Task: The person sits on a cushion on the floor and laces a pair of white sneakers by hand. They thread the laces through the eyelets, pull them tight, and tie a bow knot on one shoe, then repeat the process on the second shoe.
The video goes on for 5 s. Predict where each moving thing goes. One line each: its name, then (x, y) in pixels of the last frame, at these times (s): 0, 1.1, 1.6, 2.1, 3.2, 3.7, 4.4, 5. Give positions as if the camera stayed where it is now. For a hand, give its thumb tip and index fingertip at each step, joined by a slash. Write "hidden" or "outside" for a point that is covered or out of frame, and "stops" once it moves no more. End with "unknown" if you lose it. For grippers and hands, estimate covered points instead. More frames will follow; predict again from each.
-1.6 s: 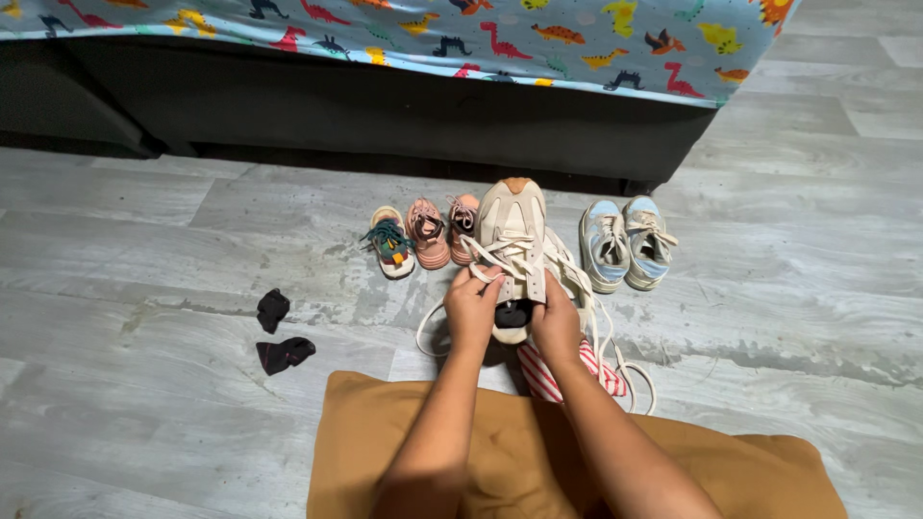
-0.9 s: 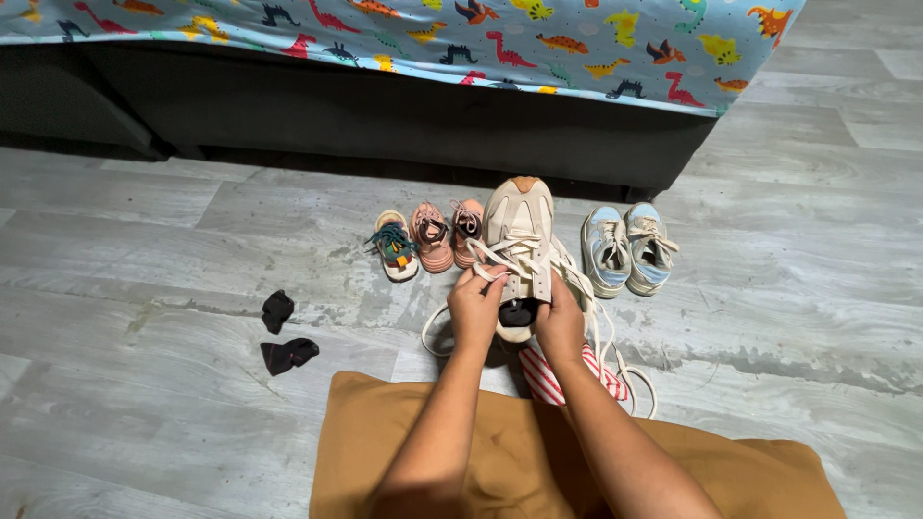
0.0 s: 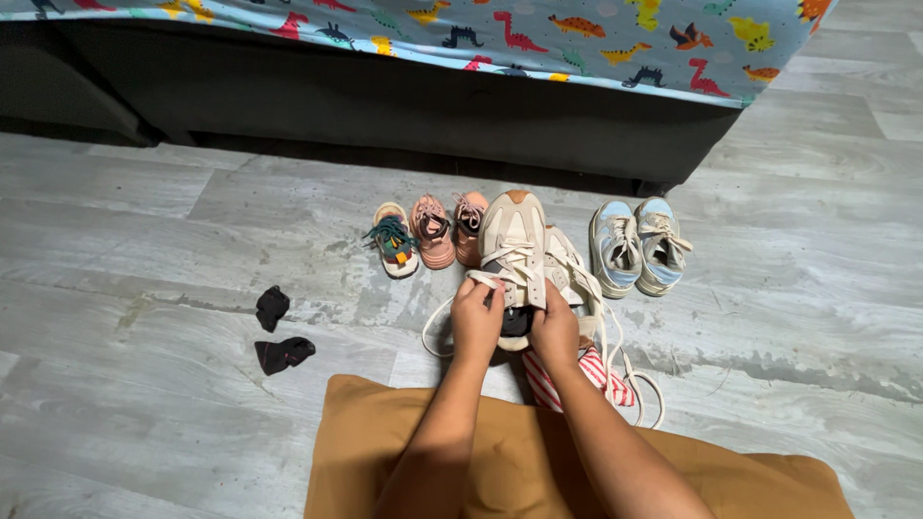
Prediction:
white sneaker: (513, 268) (497, 278) (486, 278) (481, 283) (485, 290) (485, 299) (486, 320) (488, 318)
white shoelace: (493, 271) (478, 282) (472, 285) (472, 287) (520, 279) (502, 302) (499, 310) (495, 310)
left hand: (501, 289)/(499, 282) (487, 303)/(485, 291) (479, 304)/(479, 292) (480, 304)/(477, 295) (477, 308)/(476, 286) (475, 313)/(470, 305) (477, 322)/(472, 307) (491, 312)/(490, 306)
right hand: (544, 309)/(542, 275) (524, 312)/(522, 285) (494, 307)/(493, 290) (497, 292)/(499, 291) (652, 209)/(632, 217) (568, 222)/(560, 218) (516, 304)/(515, 306) (512, 349)/(532, 343)

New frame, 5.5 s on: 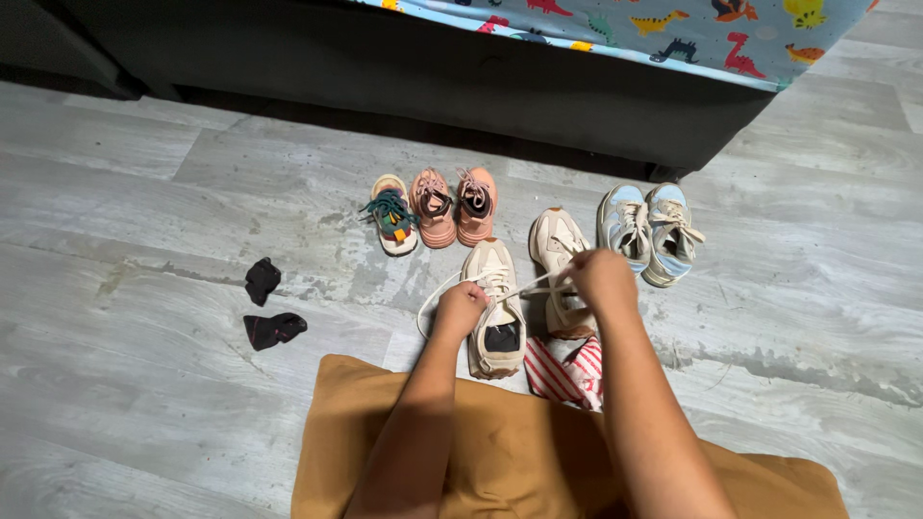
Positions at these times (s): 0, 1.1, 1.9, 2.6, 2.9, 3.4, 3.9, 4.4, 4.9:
white sneaker: (493, 307) (494, 306) (494, 305) (494, 305) (495, 305) (494, 305) (489, 306) (500, 291) (522, 258)
white shoelace: (511, 293) (520, 291) (518, 291) (517, 292) (515, 297) (516, 294) (509, 294) (493, 274) (452, 267)
left hand: (488, 298)/(482, 299) (498, 314)/(506, 304) (513, 315)/(509, 302) (513, 313)/(507, 304) (509, 313)/(506, 303) (513, 314)/(506, 304) (507, 303)/(504, 304) (462, 269)/(455, 273) (307, 258)/(301, 267)
right hand: (570, 272)/(573, 266) (546, 287)/(547, 277) (532, 285)/(539, 274) (532, 285)/(535, 276) (535, 290)/(538, 280) (531, 293)/(535, 281) (510, 326)/(530, 307) (528, 306)/(532, 298) (547, 290)/(549, 286)

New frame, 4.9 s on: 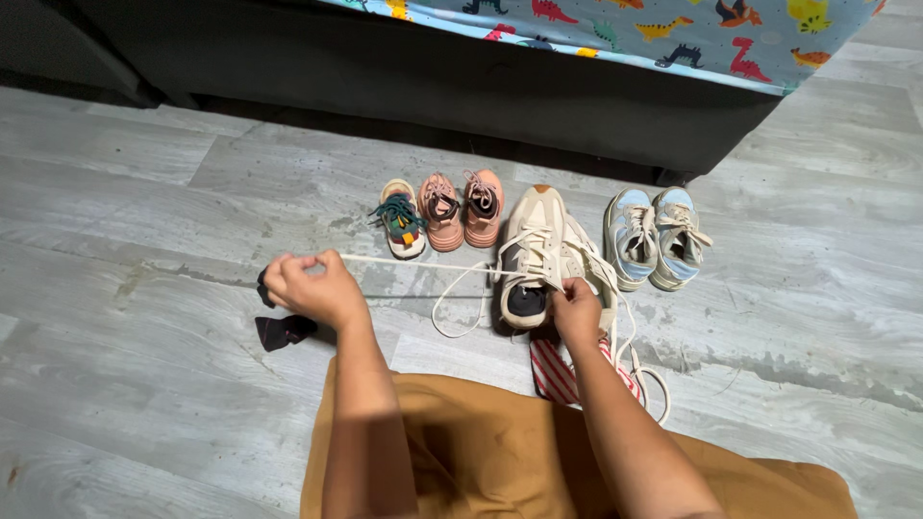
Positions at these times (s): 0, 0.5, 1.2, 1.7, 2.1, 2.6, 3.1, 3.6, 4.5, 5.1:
white sneaker: (531, 259) (529, 259) (516, 266) (516, 277) stops
white shoelace: (461, 268) (492, 280) (500, 261) (501, 262) (510, 240) (525, 244) (502, 212) (520, 245) stops
left hand: (320, 259)/(314, 268) (466, 276)/(452, 251) (485, 255)/(484, 252) (483, 229)/(481, 242) (512, 227)/(503, 230) (452, 302)/(448, 302) (478, 265)/(481, 271) (505, 244)/(497, 237) (508, 240)/(509, 230) (516, 248)/(512, 236)
right hand: (555, 291)/(558, 288) (552, 292)/(553, 287) (547, 296)/(550, 290) (545, 300)/(553, 288) (517, 219)/(519, 206) (595, 184)/(590, 184) (570, 196)/(597, 166) (527, 245)/(526, 242) (518, 247)/(524, 251) (522, 256)/(520, 253)

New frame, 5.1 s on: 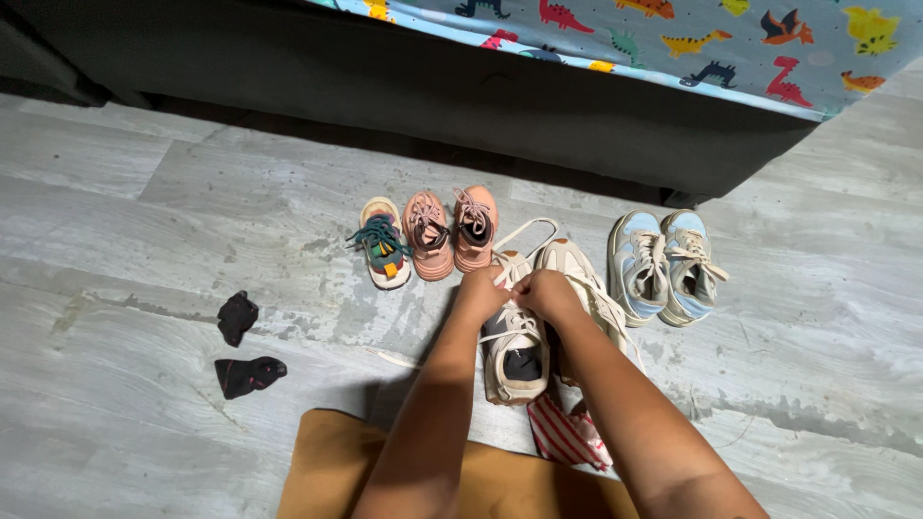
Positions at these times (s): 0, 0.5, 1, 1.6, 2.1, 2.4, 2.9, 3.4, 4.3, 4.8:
white sneaker: (515, 327) (515, 329) (512, 328) (516, 337) (519, 339) (517, 342) (523, 351) stops
white shoelace: (511, 285) (512, 286) (508, 285) (511, 290) (526, 297) (572, 312) (651, 303) (675, 284) (531, 310) (532, 310)
left hand: (513, 293)/(508, 279) (506, 294)/(508, 282) (503, 294)/(499, 286) (519, 316)/(488, 283) (521, 319)/(486, 295) (515, 323)/(486, 300) (521, 325)/(513, 309) (553, 327)/(554, 314) (525, 317)/(526, 316) (517, 316)/(518, 314)
right hand: (519, 302)/(517, 297) (516, 307)/(512, 302) (511, 303)/(512, 300) (520, 295)/(523, 304) (589, 242)/(572, 249) (795, 255)/(762, 277) outside/(917, 218) outside (542, 309)/(540, 303) (542, 314)/(541, 305)

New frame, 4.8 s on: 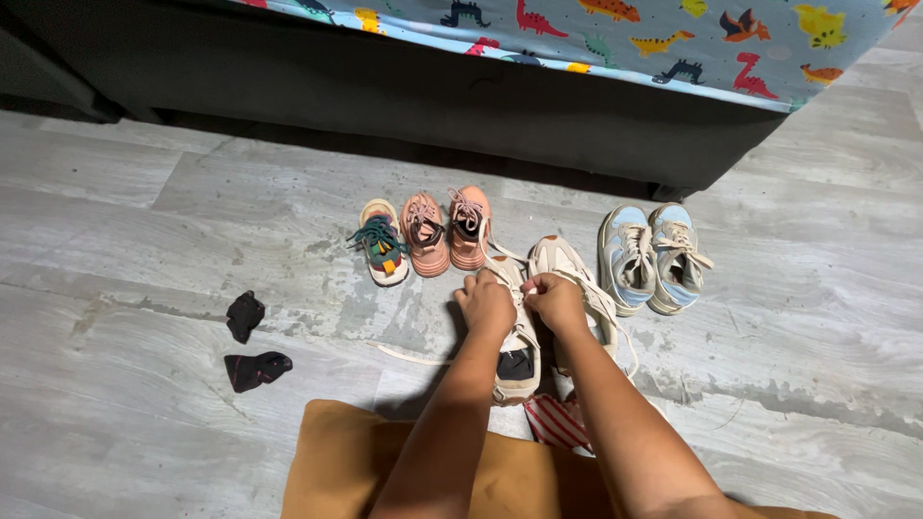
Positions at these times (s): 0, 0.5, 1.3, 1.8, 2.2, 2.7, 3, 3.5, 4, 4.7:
white shoelace: (518, 294) (518, 297) (496, 282) (485, 271) (430, 271) (432, 292) (481, 270) (486, 272) (481, 267) (498, 302)
left hand: (504, 301)/(505, 299) (511, 300)/(511, 302) (452, 242)/(443, 233) (380, 148)/(382, 139) (112, 150)/(135, 142) (393, 160)/(396, 161) (470, 175)/(466, 176) (479, 237)/(477, 210) (479, 244)/(478, 237) (479, 305)/(478, 301)
right hand: (527, 298)/(527, 289) (522, 299)/(524, 290) (514, 316)/(532, 315) (512, 315)/(528, 313) (513, 316)/(529, 315) (504, 275)/(508, 265) (484, 253)/(482, 224) (504, 224)/(499, 233) (495, 224)/(497, 229) (513, 323)/(513, 320)

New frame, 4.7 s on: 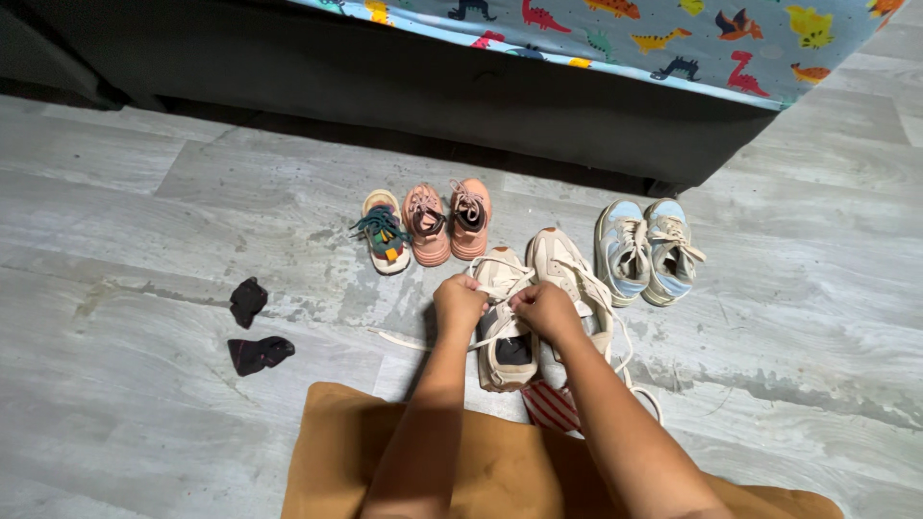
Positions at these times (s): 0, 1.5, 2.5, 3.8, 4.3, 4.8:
white shoelace: (502, 288) (504, 293) (507, 297) (517, 270) (546, 276) (509, 298)
left hand: (483, 291)/(482, 287) (498, 298)/(493, 294) (500, 302)/(503, 301) (503, 304)/(488, 302) (498, 304)/(494, 292) (498, 292)/(491, 293)
right hand: (516, 308)/(516, 306) (510, 311)/(519, 318) (513, 317)/(514, 315) (593, 188)/(580, 197) (711, 184)/(693, 188) (526, 302)/(520, 293)

